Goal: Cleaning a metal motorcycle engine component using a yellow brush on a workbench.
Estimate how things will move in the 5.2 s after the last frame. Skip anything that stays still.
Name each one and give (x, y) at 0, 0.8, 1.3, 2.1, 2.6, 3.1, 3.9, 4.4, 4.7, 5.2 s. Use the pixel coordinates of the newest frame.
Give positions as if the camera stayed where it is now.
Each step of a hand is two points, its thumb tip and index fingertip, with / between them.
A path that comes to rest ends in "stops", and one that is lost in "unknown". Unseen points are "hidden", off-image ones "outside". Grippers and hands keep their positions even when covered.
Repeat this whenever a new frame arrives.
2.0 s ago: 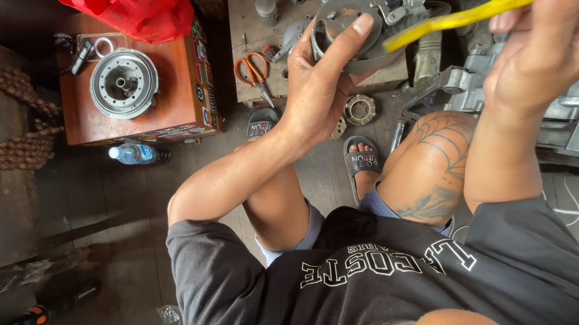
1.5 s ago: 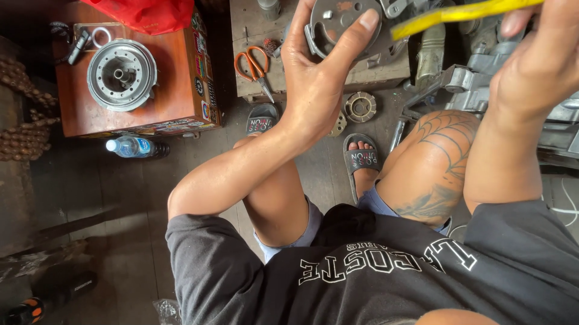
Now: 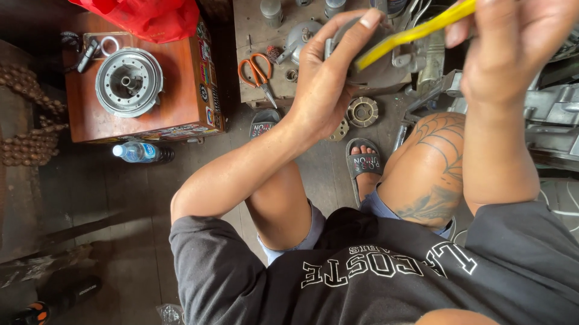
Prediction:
round metal engine plate with holes: (362, 50) (370, 64) (371, 65) (354, 51) (347, 49) (341, 45) (342, 50) (341, 48) (339, 48) (343, 45)
yellow long-handled brush: (427, 28) (436, 53) (466, 23) (456, 7) outside (443, 2) (445, 11) outside outside outside
left hand: (371, 18)/(381, 21) (382, 26)/(399, 45) (377, 25)/(393, 44) (356, 7)/(374, 24) (347, 5)/(365, 23) (338, 2)/(357, 17) (341, 5)/(358, 22) (340, 5)/(358, 21) (336, 5)/(354, 17) (342, 2)/(359, 16)
right hand: outside (479, 1)/(481, 19) outside/(508, 12) unknown

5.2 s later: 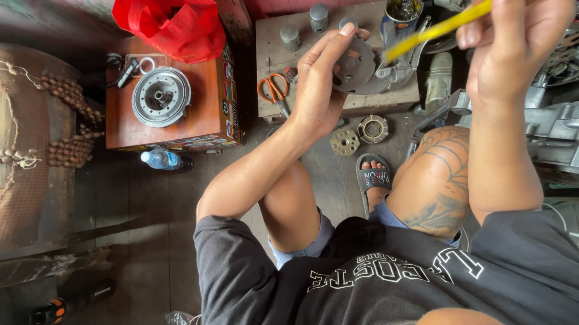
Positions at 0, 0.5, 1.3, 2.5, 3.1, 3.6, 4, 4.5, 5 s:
round metal engine plate with holes: (351, 63) (361, 61) (367, 58) (371, 49) (370, 52) stops
yellow long-handled brush: (457, 21) (471, 11) (493, 4) (502, 8) (496, 14) (493, 15) (487, 9) (489, 8) (491, 19)
left hand: (349, 29)/(365, 40) (362, 27)/(375, 38) (369, 22)/(380, 34) (373, 14)/(383, 26) (373, 17)/(384, 29) (372, 18)/(383, 29) (370, 19)/(380, 31) (368, 20)/(379, 30) (374, 20)/(384, 33)

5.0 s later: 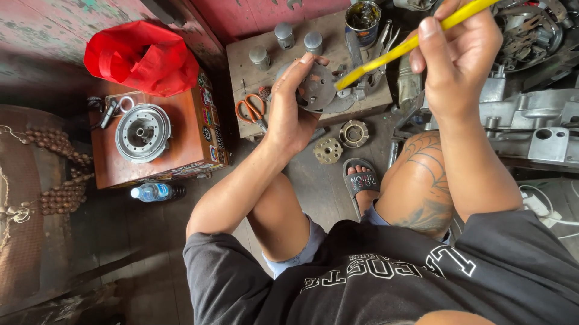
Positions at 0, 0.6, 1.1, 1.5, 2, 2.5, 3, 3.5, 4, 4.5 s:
round metal engine plate with holes: (313, 87) (310, 86) (303, 84) (308, 83) (309, 82) (308, 82) (308, 81) (313, 81) (312, 82) (325, 91)
yellow long-handled brush: (414, 42) (417, 26) (417, 35) (429, 20) (422, 30) (422, 34) (425, 38) (433, 37) (438, 28) (414, 45)
left hand: (310, 56)/(322, 65) (300, 56)/(316, 61) (292, 52)/(308, 57) (297, 52)/(314, 58) (300, 51)/(315, 58) (299, 50)/(314, 56) (300, 51)/(312, 58) (306, 51)/(316, 57) (306, 54)/(317, 60) (324, 64)/(334, 71)
right hand: (430, 16)/(438, 20) (436, 5)/(440, 13) (438, 10)/(445, 13) (445, 2)/(450, 7) (434, 10)/(441, 14) (440, 9)/(447, 12) (437, 12)/(445, 15) (441, 14)/(448, 18) (442, 13)/(449, 14) (416, 29)/(426, 28)

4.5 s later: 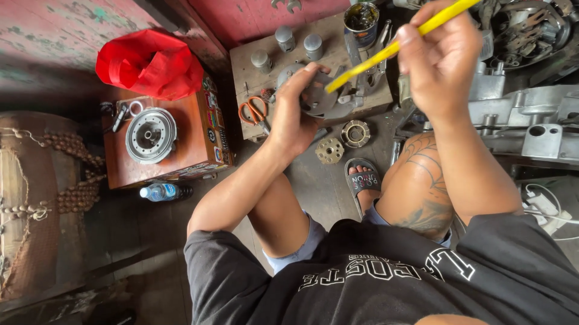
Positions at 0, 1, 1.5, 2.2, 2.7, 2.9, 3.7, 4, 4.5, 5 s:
round metal engine plate with holes: (316, 93) (321, 112) (324, 112) (321, 111) (317, 110) (313, 106) (318, 112) (320, 115) stops
yellow long-handled brush: (398, 47) (371, 69) (379, 60) (374, 68) (400, 53) (398, 57) (408, 65) (410, 57) (386, 74) (376, 74)
left hand: (314, 67)/(325, 73) (324, 84)/(329, 94) (327, 87)/(331, 98) (325, 86)/(331, 98) (316, 82)/(327, 89) (310, 80)/(322, 87) (319, 84)/(331, 93) (322, 88)/(333, 95) (326, 91)/(336, 100) (325, 91)/(333, 101)
right hand: (399, 31)/(409, 30) (370, 55)/(380, 52) (376, 48)/(387, 44) (373, 58)/(385, 52) (401, 37)/(412, 36) (399, 42)/(410, 38) (398, 55)/(413, 49) (402, 47)/(416, 42) (381, 64)/(395, 58) (370, 65)/(382, 57)

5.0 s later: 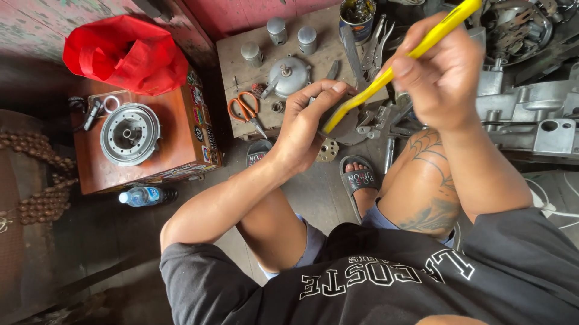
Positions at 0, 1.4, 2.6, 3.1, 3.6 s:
yellow long-handled brush: (401, 67) (383, 68) (395, 53) (389, 58) (389, 62)
left hand: (342, 85)/(351, 96) (330, 81)/(346, 92) (334, 80)/(347, 92) stops
right hand: (396, 56)/(408, 48) (385, 46)/(396, 41) (392, 35)/(405, 31) (396, 32)/(408, 31) (391, 40)/(405, 35)

